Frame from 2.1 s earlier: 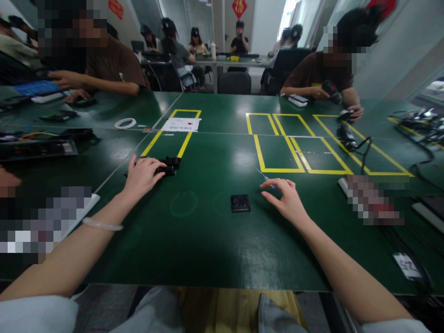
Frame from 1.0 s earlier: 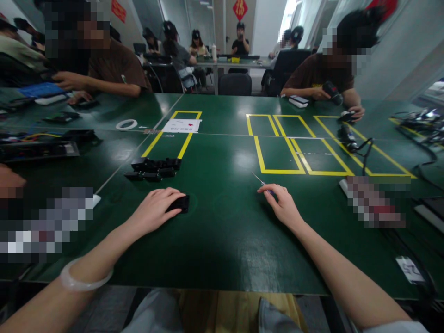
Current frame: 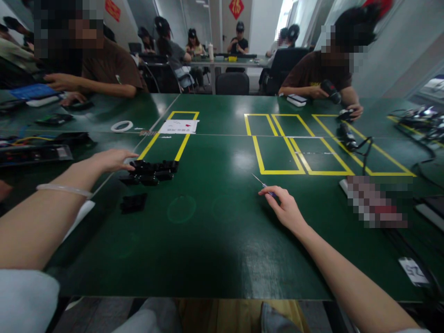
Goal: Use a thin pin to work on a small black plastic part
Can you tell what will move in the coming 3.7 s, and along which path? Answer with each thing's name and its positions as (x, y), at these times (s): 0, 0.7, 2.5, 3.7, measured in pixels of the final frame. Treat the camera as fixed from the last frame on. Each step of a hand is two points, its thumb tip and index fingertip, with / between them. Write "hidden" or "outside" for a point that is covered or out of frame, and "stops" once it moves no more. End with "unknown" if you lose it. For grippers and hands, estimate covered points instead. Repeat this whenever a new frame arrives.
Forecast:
left hand: (132, 170)/(135, 156) (132, 172)/(137, 161) (120, 171)/(118, 166) (128, 171)/(124, 161)

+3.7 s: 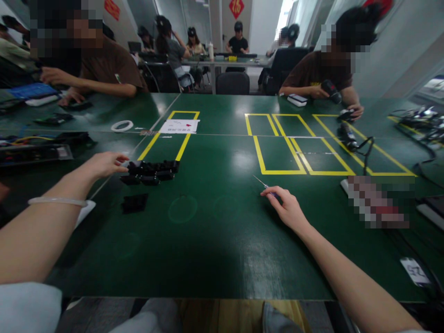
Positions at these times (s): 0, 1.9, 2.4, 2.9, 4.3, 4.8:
small black plastic part: (139, 168) hidden (209, 197) (237, 208) stops
thin pin tool with blue handle: (268, 189) (264, 189) (262, 188) (263, 196) (251, 198) (252, 200)
right hand: (269, 196)/(263, 196) (266, 191)/(261, 189) (261, 187)/(258, 189) (257, 194)/(257, 199) (255, 195)/(255, 197) (254, 196)/(253, 196)

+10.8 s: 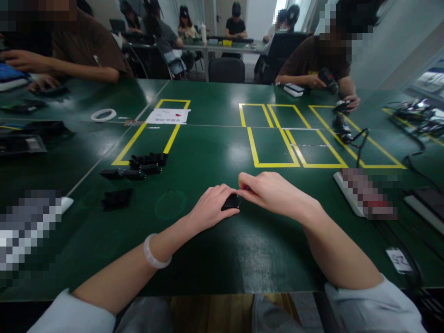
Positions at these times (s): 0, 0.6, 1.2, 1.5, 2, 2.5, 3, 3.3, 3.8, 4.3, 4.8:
right hand: (239, 191)/(245, 191) (241, 182)/(245, 182) (241, 182)/(246, 180) (243, 185)/(245, 184) (241, 184)/(248, 181) (241, 185)/(253, 185) (239, 189)/(251, 187) (238, 192)/(248, 190) (238, 189)/(244, 187) (241, 191)/(244, 193) (241, 189)/(241, 188)

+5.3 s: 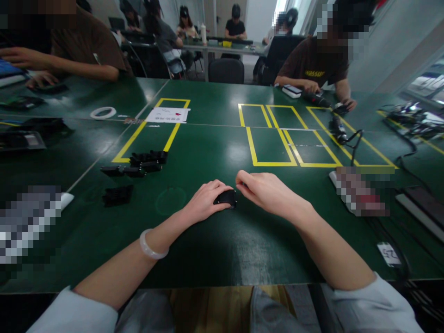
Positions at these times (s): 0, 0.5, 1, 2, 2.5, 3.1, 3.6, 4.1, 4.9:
left hand: (231, 205)/(233, 192) (227, 205)/(234, 189) (224, 204)/(234, 188) (219, 201)/(223, 196) (218, 194)/(223, 192) (219, 190)/(221, 191) (219, 191)/(222, 190) stops

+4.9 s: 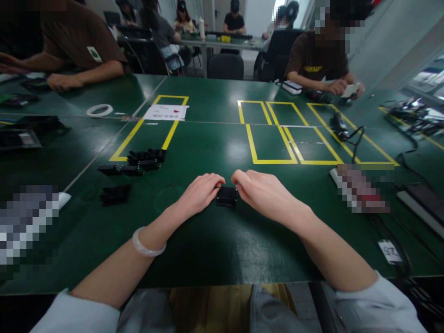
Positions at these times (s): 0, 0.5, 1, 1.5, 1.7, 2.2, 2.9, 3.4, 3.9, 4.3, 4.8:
left hand: (219, 189)/(223, 187) (215, 192)/(218, 192) (218, 199)/(216, 199) stops

